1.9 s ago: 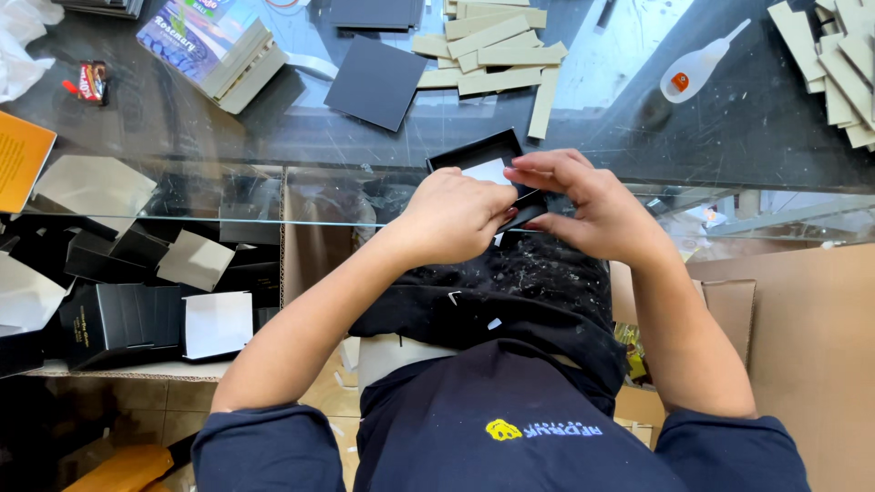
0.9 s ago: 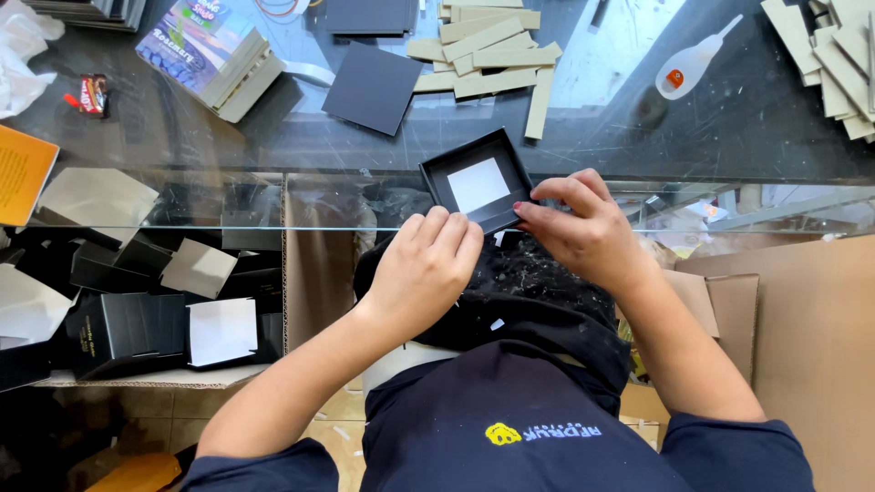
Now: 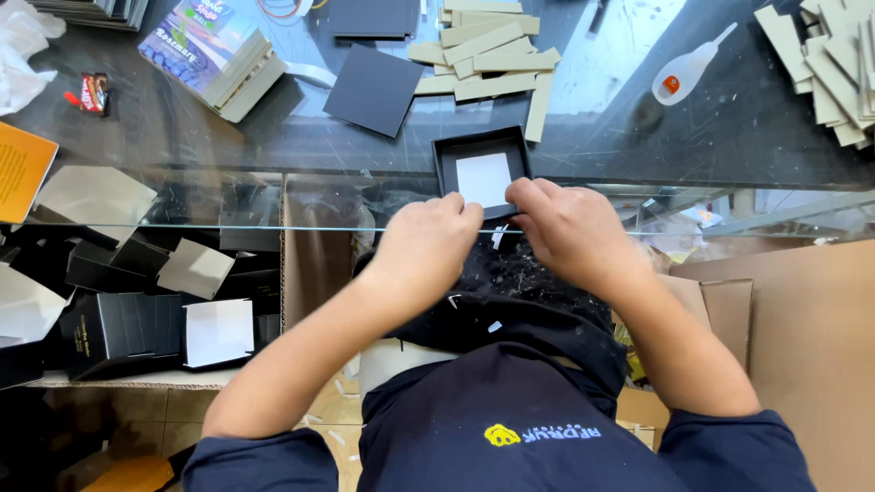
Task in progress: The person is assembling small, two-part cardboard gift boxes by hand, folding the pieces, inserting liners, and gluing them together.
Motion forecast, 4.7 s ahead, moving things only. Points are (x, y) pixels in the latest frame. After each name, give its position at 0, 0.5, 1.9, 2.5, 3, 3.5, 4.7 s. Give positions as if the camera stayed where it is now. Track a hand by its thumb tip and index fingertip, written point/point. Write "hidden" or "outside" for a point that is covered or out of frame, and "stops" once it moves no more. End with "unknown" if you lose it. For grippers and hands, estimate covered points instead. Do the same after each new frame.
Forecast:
black cardboard box tray: (483, 175) (499, 170) (502, 177) (508, 177) (509, 176) (508, 180) (502, 200)
small plastic glue bottle: (684, 74) (684, 74) (557, 146) (583, 167) (620, 136) (701, 79) (701, 79)
black square liner card: (373, 90) (373, 90) (373, 90) (373, 90) (373, 90) (373, 90) (528, 158)
left hand: (458, 238)/(462, 225) (493, 237)/(455, 196) (487, 240)/(462, 196) (496, 243)/(467, 192) (496, 242)/(469, 192) stops
right hand: (519, 216)/(517, 205) (645, 150)/(651, 127) (558, 142)/(542, 146) (605, 153)/(576, 163) (620, 143)/(625, 116) (715, 57)/(778, 21) (568, 140)/(567, 121)

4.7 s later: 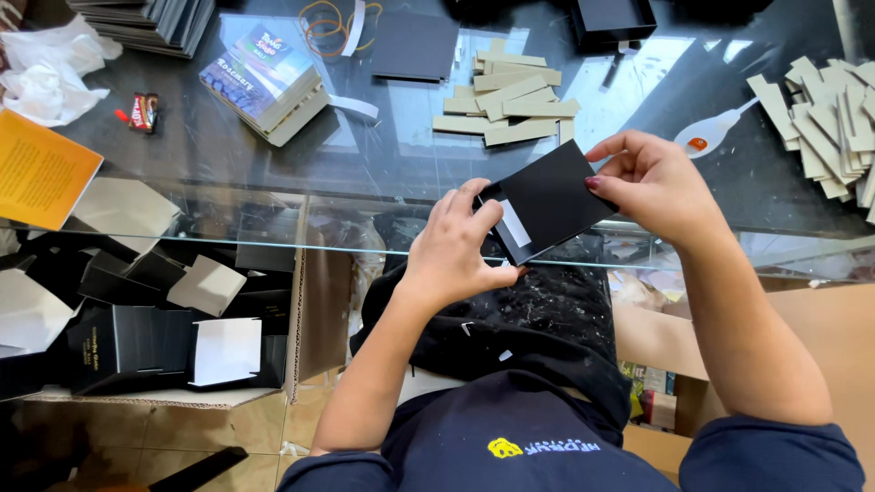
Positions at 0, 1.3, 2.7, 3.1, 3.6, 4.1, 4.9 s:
black cardboard box tray: (526, 232) (533, 214) (530, 229) (527, 228) (525, 228) (523, 226) (528, 218)
black square liner card: (554, 195) (531, 211) (530, 230) (527, 230) (525, 230) (523, 231) (525, 221)
left hand: (514, 272)/(498, 217) (510, 275)/(498, 200) (493, 220)/(505, 191) (490, 222)/(501, 193) (489, 225)/(499, 190) (490, 226)/(498, 193) (503, 244)/(498, 216)
right hand: (591, 181)/(590, 164) (566, 204)/(565, 188) (553, 227)/(555, 216) (547, 236)/(555, 215) (544, 232)/(556, 220) (545, 233)/(549, 213) (535, 250)/(549, 234)

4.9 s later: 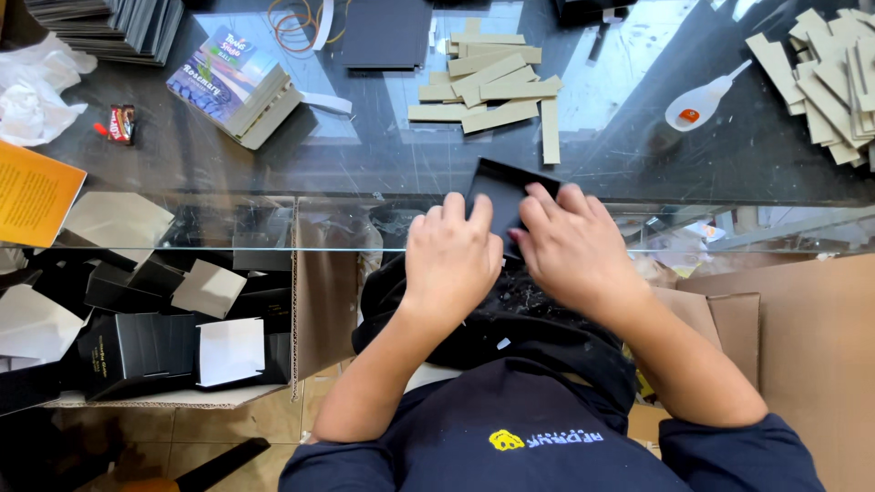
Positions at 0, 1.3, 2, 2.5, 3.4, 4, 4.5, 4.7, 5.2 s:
black cardboard box tray: (509, 204) (520, 184) (521, 184) (529, 181) (518, 171) (520, 174) (514, 169) (526, 166) (503, 178)
black square liner card: (505, 208) (515, 188) (521, 186) (526, 185) (516, 177) (520, 178) (523, 173) (524, 171) (503, 188)
left hand: (484, 232)/(478, 204) (483, 204)/(484, 177) (498, 210)/(502, 196) (496, 202)/(509, 172) (487, 185)/(494, 146) (499, 192)/(500, 162) (489, 188)/(494, 169) (489, 191)/(491, 168) (472, 174)/(489, 161)
right hand: (518, 237)/(533, 219) (526, 206)/(549, 200) (519, 195)/(526, 180) (550, 199)/(553, 195) (546, 187)/(511, 142) (560, 177)/(549, 147) (531, 172)/(489, 149) (567, 177)/(552, 148) (524, 174)/(499, 166)

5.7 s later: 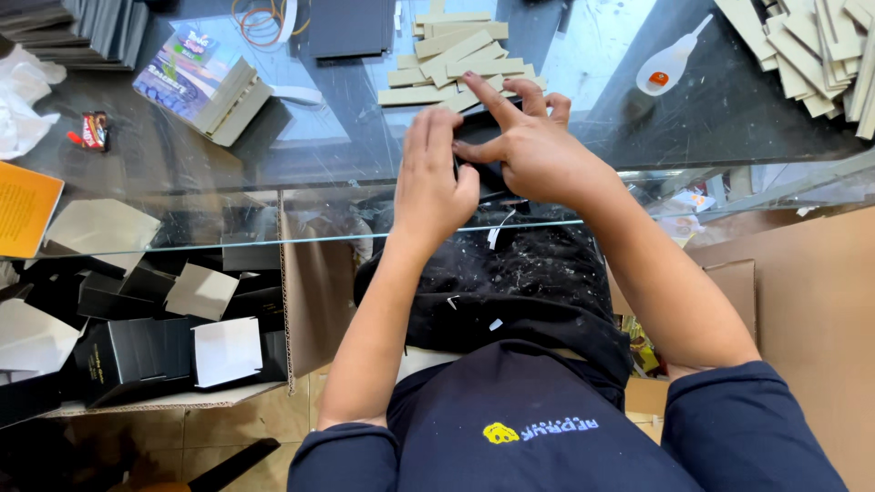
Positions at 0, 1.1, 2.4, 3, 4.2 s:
black cardboard box tray: (485, 150) (515, 140) (494, 179) (497, 178) outside
black square liner card: (485, 156) (508, 143) (491, 175) (493, 174) outside
left hand: (457, 168)/(461, 128) (476, 178)/(491, 161) (456, 179)/(471, 147) (461, 180)/(484, 144) (440, 158)/(433, 134)
right hand: (519, 153)/(456, 159) (478, 191)/(525, 136) (480, 190)/(506, 146) (476, 200)/(519, 160) outside

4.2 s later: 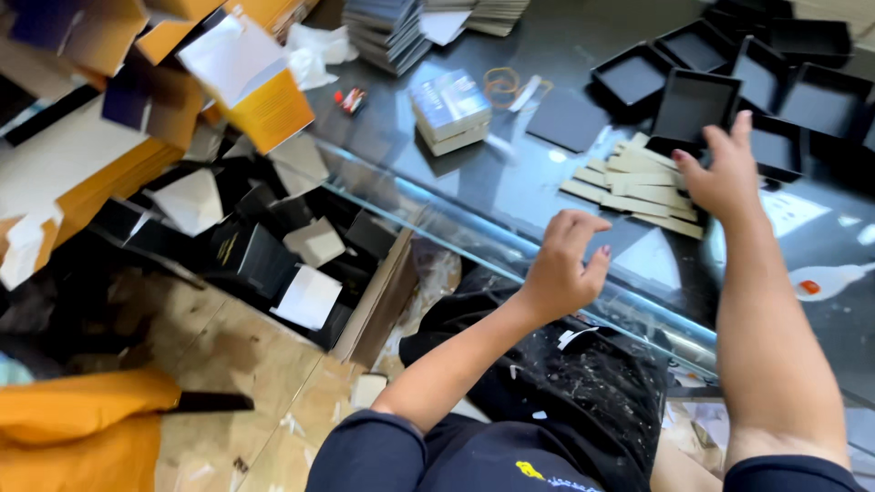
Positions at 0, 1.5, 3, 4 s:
white and black unfolded box blank: (308, 297) hidden (534, 225) (537, 212)
left hand: (604, 249)/(607, 230) (287, 262)/(241, 251) (304, 371)/(302, 373) unknown
right hand: (677, 155)/(706, 130) (626, 184)/(624, 169) (601, 204)/(605, 205) (609, 197)/(606, 202)

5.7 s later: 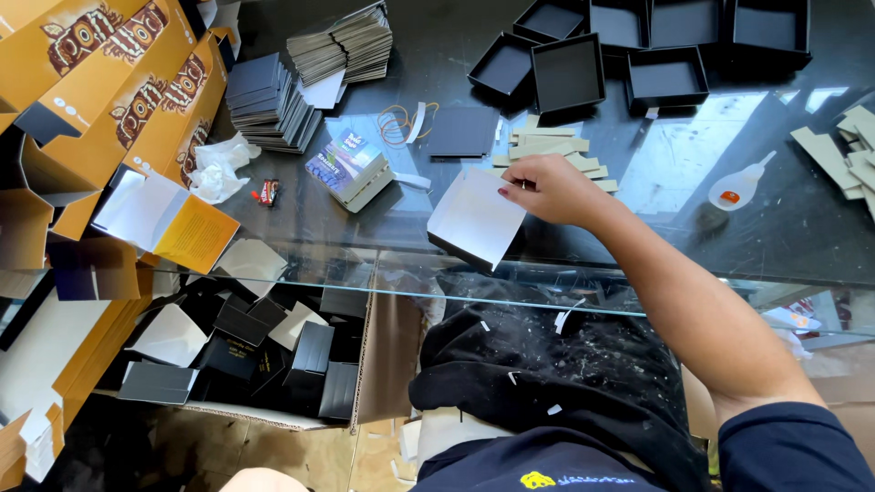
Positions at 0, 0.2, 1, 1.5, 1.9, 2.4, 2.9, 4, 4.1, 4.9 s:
white and black unfolded box blank: (477, 217) (470, 221) (507, 245) (519, 267) (511, 249) (519, 259) (497, 237) (502, 230) (506, 236) (520, 261)
right hand: (504, 191)/(504, 192) (505, 188)/(500, 185) (511, 199)/(506, 197) (514, 226)/(512, 225) (517, 200)/(513, 206) (503, 212)/(495, 207) (524, 198)/(528, 201) (523, 198)/(519, 187) (524, 195)/(519, 198) (502, 217)/(499, 217)

